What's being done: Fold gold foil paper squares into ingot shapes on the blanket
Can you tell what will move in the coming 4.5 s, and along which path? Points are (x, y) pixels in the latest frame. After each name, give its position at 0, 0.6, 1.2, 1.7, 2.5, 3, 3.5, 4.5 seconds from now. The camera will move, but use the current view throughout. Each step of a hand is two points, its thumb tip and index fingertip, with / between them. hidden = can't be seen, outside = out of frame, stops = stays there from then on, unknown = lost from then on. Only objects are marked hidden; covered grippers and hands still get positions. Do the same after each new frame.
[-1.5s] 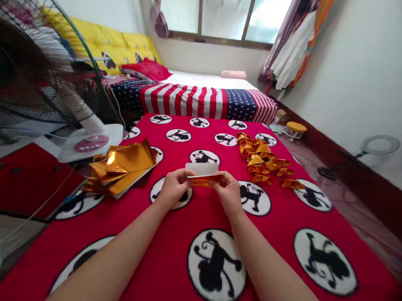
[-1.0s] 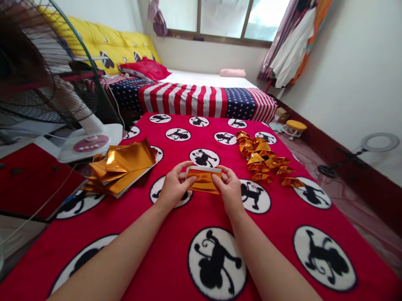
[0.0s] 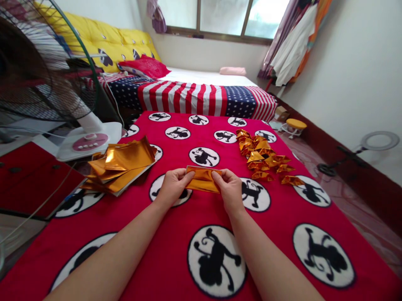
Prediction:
left hand: (197, 173)/(196, 179) (198, 173)/(196, 179) (197, 174)/(195, 182) (195, 175)/(188, 186) (193, 180)/(188, 176) (197, 185)/(198, 184) (198, 191)/(198, 183) (196, 196)/(197, 182)
right hand: (213, 172)/(215, 178) (214, 172)/(214, 177) (216, 171)/(216, 178) (215, 172)/(215, 180) (209, 179)/(214, 179) (209, 180)/(206, 180) (199, 189)/(207, 181) (206, 194)/(209, 183)

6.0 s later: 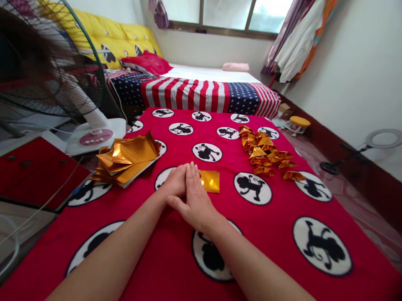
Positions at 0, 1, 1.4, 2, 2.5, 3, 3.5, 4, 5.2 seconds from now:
gold foil paper sheet: (206, 181) (199, 177) (205, 180) (203, 179) (194, 171) (201, 170) (203, 172) (203, 168) (210, 178)
right hand: (169, 195)/(188, 162) (202, 195)/(207, 171) (202, 192)/(210, 170) (217, 183)/(218, 161) (212, 184)/(207, 168) (210, 180)/(204, 176) (214, 178)/(210, 176) (214, 178)/(211, 170) (224, 169)/(230, 159)

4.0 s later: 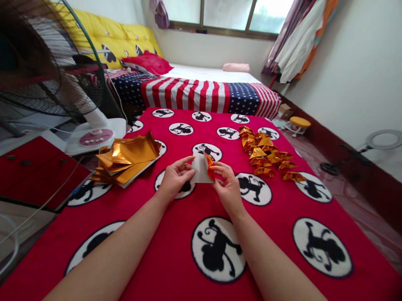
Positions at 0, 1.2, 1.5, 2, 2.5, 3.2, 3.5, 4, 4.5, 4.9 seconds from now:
gold foil paper sheet: (203, 169) (209, 178) (199, 163) (202, 168) (203, 174) (203, 170) stops
left hand: (198, 171)/(196, 157) (202, 184)/(208, 174) (194, 172)/(197, 168) (189, 173)/(195, 166) (193, 183)/(201, 181) (197, 180)/(197, 184) (196, 180)/(193, 182) (194, 176)/(191, 181) (193, 176)/(188, 180) (192, 175)/(187, 179)
right hand: (213, 179)/(211, 170) (224, 169)/(230, 159) (223, 176)/(220, 164) (219, 176)/(213, 174) (216, 185)/(208, 181) (212, 181)/(210, 186) (212, 178)/(217, 184) (215, 179)/(220, 183) stops

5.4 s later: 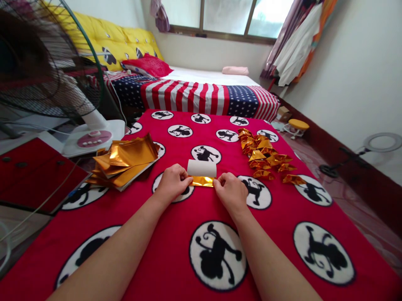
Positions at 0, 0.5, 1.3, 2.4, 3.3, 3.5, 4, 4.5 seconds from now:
left hand: (191, 178)/(186, 181) (192, 178)/(194, 179) (198, 182)/(193, 178) (193, 182)/(194, 179) (188, 180)/(193, 179) (188, 180)/(193, 179) (189, 180)/(193, 179) (210, 200)/(204, 178)
right hand: (217, 180)/(219, 186) (217, 180)/(219, 185) (207, 181)/(216, 180) (215, 184)/(215, 181) (220, 185)/(215, 180) (218, 181)/(212, 177) (204, 193)/(204, 178) (206, 195)/(204, 179)

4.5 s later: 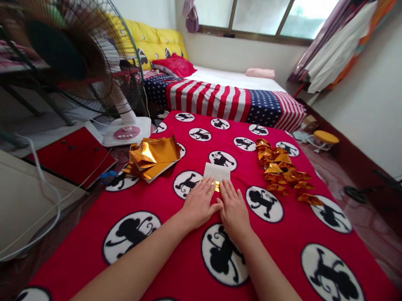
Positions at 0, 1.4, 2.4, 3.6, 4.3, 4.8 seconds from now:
gold foil paper sheet: (217, 176) (216, 176) (214, 183) (215, 186) (212, 188) (210, 187)
left hand: (223, 204)/(219, 183) (210, 199)/(209, 181) (208, 194)/(211, 188) (202, 186)/(201, 173) (205, 191)/(203, 170) (201, 185)/(198, 170)
right hand: (220, 199)/(219, 183) (208, 204)/(218, 184) (225, 201)/(220, 191) (218, 203)/(211, 205) (221, 203)/(217, 196) (226, 201)/(228, 188)

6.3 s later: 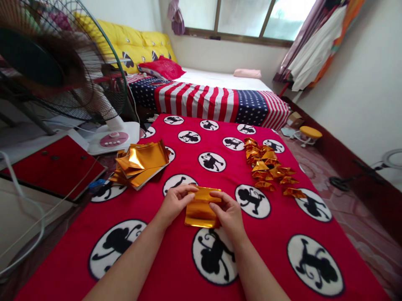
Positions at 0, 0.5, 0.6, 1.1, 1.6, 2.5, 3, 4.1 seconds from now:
right hand: (211, 203)/(210, 195) (211, 202)/(210, 195) (212, 202)/(211, 195) (212, 200)/(210, 196) (214, 198)/(217, 198) (215, 198)/(220, 192) (216, 198)/(221, 196) (215, 198)/(218, 196)

